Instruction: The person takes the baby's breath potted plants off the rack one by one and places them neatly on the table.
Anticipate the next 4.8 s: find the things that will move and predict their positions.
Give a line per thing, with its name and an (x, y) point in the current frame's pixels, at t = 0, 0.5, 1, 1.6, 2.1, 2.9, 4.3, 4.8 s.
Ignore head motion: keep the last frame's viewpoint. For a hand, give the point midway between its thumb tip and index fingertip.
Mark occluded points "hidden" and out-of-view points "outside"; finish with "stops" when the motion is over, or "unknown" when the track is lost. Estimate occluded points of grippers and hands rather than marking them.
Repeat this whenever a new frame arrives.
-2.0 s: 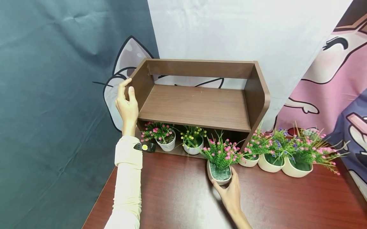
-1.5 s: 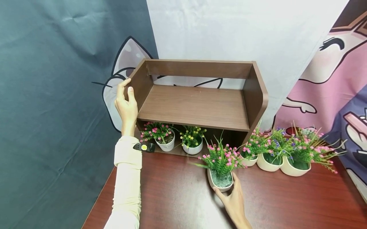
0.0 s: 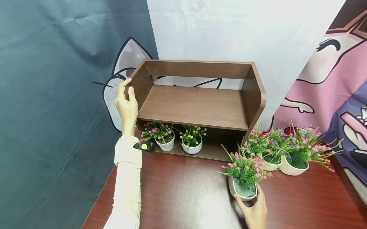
pink flowers in oval cream pot: (244, 178) (252, 177) (251, 174) stops
right hand: (247, 192) (255, 190) (254, 186) (254, 184) (258, 188) (245, 192) (207, 165) (203, 154)

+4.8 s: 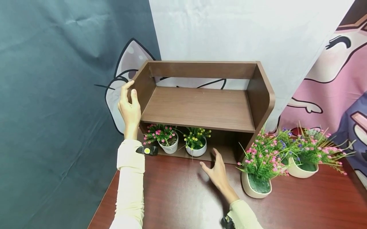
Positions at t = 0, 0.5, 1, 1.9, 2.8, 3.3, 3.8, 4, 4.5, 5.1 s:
yellow flowers in round white pot: (196, 143) (196, 143) (196, 143) (197, 144) (197, 151) (197, 161) (199, 167) (201, 168) (206, 176) (213, 182)
right hand: (207, 156) (202, 149) (200, 147) (199, 146) (202, 156) (201, 167) (204, 174) (206, 176) (212, 184) (219, 190)

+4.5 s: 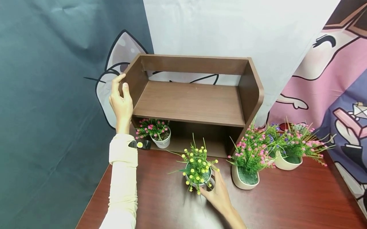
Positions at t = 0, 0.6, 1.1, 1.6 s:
yellow flowers in round white pot: (198, 170) (204, 175) (203, 176) (209, 182)
right hand: (204, 177) (211, 183) (210, 185) (215, 190)

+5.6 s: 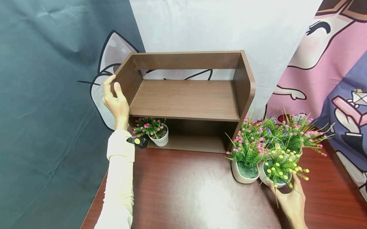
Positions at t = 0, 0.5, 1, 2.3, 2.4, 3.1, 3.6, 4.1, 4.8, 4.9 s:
right hand: (283, 178) (280, 174) (280, 174) (253, 199) (246, 196) (205, 177) (191, 166) (174, 153) (165, 143) (164, 142)

